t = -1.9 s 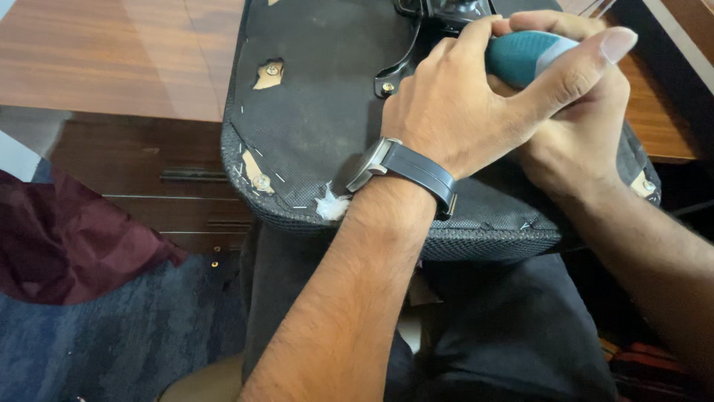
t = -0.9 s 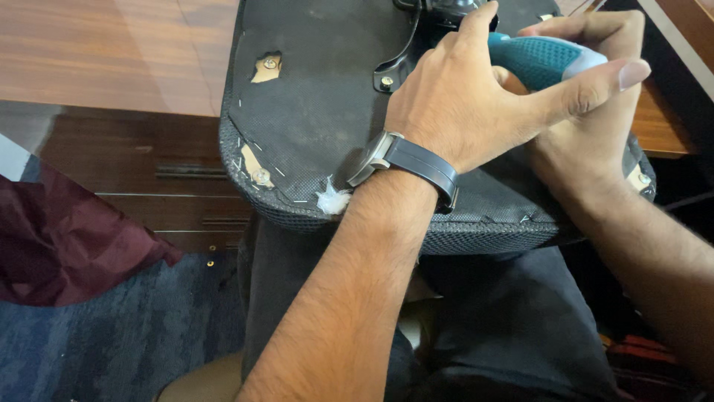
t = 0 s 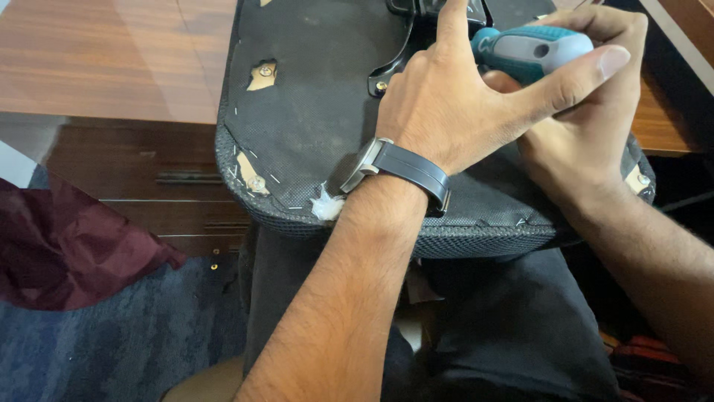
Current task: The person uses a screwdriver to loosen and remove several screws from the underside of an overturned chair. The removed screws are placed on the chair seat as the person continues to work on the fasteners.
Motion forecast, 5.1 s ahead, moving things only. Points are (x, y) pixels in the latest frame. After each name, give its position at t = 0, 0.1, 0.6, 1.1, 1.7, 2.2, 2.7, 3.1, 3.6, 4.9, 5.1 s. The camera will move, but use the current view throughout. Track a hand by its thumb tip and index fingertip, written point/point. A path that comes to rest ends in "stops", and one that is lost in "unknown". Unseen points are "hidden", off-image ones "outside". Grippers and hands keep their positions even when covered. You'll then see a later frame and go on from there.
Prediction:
left hand: (606, 72)/outside (604, 68)/outside (611, 74)/outside (611, 66)/(486, 5) (611, 65)/(486, 14) (616, 77)/(495, 9) (616, 80)/(496, 11) (615, 69)/(494, 6) (617, 82)/outside (620, 83)/(481, 3) (620, 74)/(479, 2)
right hand: (502, 92)/(555, 35) (508, 94)/(553, 38) (503, 93)/(544, 36) (499, 92)/(538, 39) (496, 91)/(546, 34) (508, 102)/(548, 44) (500, 105)/(545, 45) (509, 100)/(548, 45) (511, 88)/(555, 32) (508, 99)/(558, 27) (507, 101)/(562, 40)

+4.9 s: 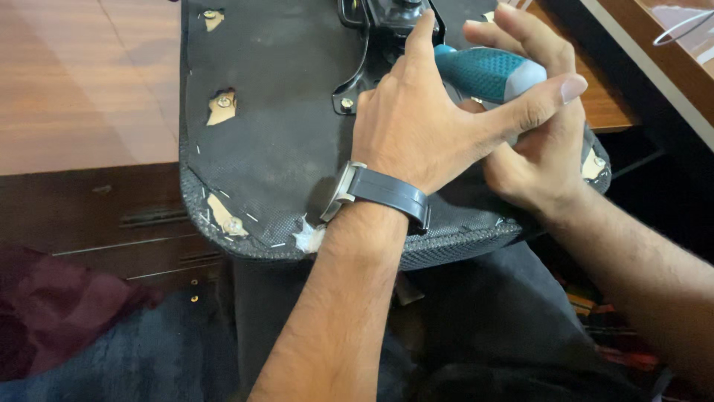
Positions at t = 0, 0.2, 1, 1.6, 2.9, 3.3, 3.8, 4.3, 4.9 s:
left hand: (575, 95)/(432, 14) (574, 87)/(430, 14) (573, 75)/(448, 22) (588, 94)/(446, 7) (588, 84)/(458, 19) (579, 106)/(453, 19) (582, 96)/(458, 30) (584, 92)/(455, 17) (578, 87)/(453, 19)
right hand: (470, 108)/(509, 39) (469, 109)/(514, 50) (472, 118)/(506, 56) (473, 117)/(507, 53) (471, 108)/(496, 62) (462, 112)/(501, 64) (476, 110)/(487, 78) (473, 113)/(491, 65) (471, 112)/(482, 76)

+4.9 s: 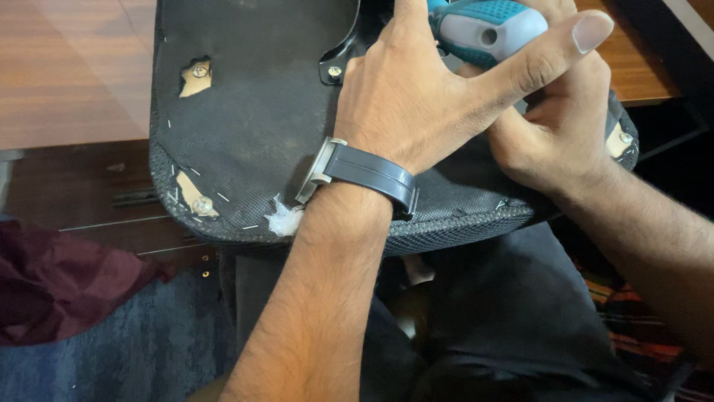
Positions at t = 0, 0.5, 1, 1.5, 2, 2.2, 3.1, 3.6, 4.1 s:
left hand: (593, 43)/outside (589, 39)/outside (605, 39)/outside (597, 44)/outside (594, 57)/outside (582, 56)/outside (593, 68)/outside (583, 48)/outside (582, 52)/outside
right hand: (470, 82)/(483, 38) (471, 84)/(480, 51) (477, 84)/(496, 18) (478, 83)/(510, 15) (473, 90)/(500, 17) (465, 84)/(497, 22) (460, 87)/(514, 30) (480, 86)/(526, 25) (484, 90)/(503, 30)

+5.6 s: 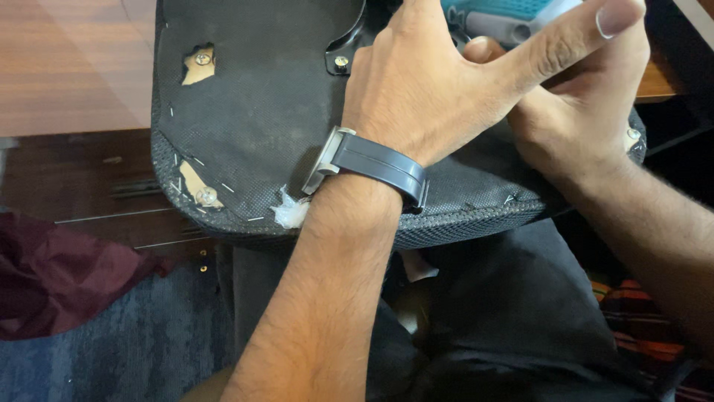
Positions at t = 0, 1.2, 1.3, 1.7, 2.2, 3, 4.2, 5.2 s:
left hand: (610, 31)/outside (608, 30)/outside (610, 36)/outside (606, 31)/outside (602, 46)/(456, 0) (660, 29)/outside (604, 45)/(460, 9) (608, 49)/outside
right hand: (488, 69)/(522, 40) (488, 74)/(521, 24) (484, 71)/(527, 21) (492, 76)/(531, 25) (491, 70)/(530, 38) (490, 74)/(517, 39) (500, 73)/(546, 23) (494, 75)/(544, 28)

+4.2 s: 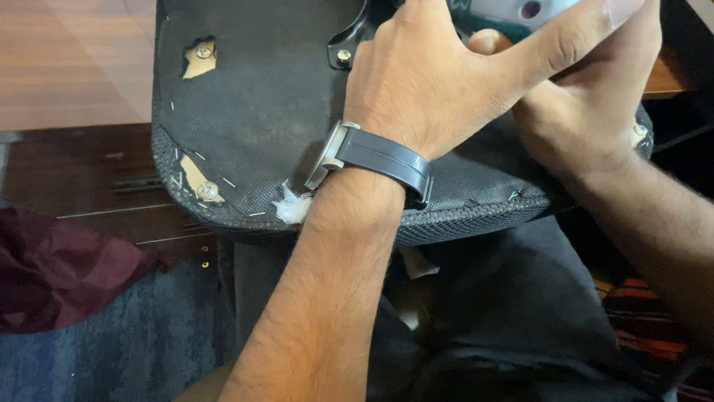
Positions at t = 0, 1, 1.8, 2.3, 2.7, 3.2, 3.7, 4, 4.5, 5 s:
teal and grey screwdriver: (499, 13) (499, 13) outside (490, 3) (496, 2) (496, 10) (490, 4) (490, 0) (494, 10) (495, 7)
left hand: (609, 32)/outside (613, 37)/outside (602, 10)/outside (635, 2)/outside (634, 6)/outside (627, 24)/outside outside (621, 8)/outside (625, 20)/outside (625, 25)/outside
right hand: (502, 65)/(549, 13) (496, 67)/(546, 18) (492, 63)/(528, 9) (489, 59)/(532, 7) (494, 58)/(542, 2) (485, 66)/(542, 1) (500, 67)/(537, 2) (496, 76)/(542, 1) (494, 69)/(547, 4) (489, 70)/(548, 2)

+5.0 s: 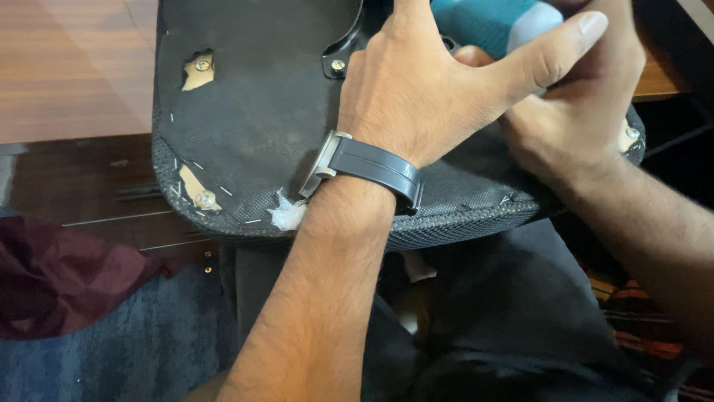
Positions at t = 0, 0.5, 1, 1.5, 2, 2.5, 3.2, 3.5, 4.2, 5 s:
teal and grey screwdriver: (480, 21) (485, 25) (481, 21) (476, 24) (474, 31) (491, 31) (466, 31) (475, 35) stops
left hand: (596, 39)/outside (589, 46)/outside (593, 33)/outside (580, 35)/outside (572, 38)/outside (583, 48)/(456, 13) (571, 38)/(459, 13) (575, 49)/(454, 12) (576, 44)/(451, 10) (571, 44)/(461, 42)
right hand: (478, 80)/(529, 16) (483, 77)/(530, 12) (493, 79)/(530, 36) (488, 75)/(520, 38) (498, 71)/(518, 41) (497, 78)/(534, 21) (482, 74)/(513, 33) (489, 81)/(526, 30) (491, 71)/(509, 56) (476, 77)/(518, 36)

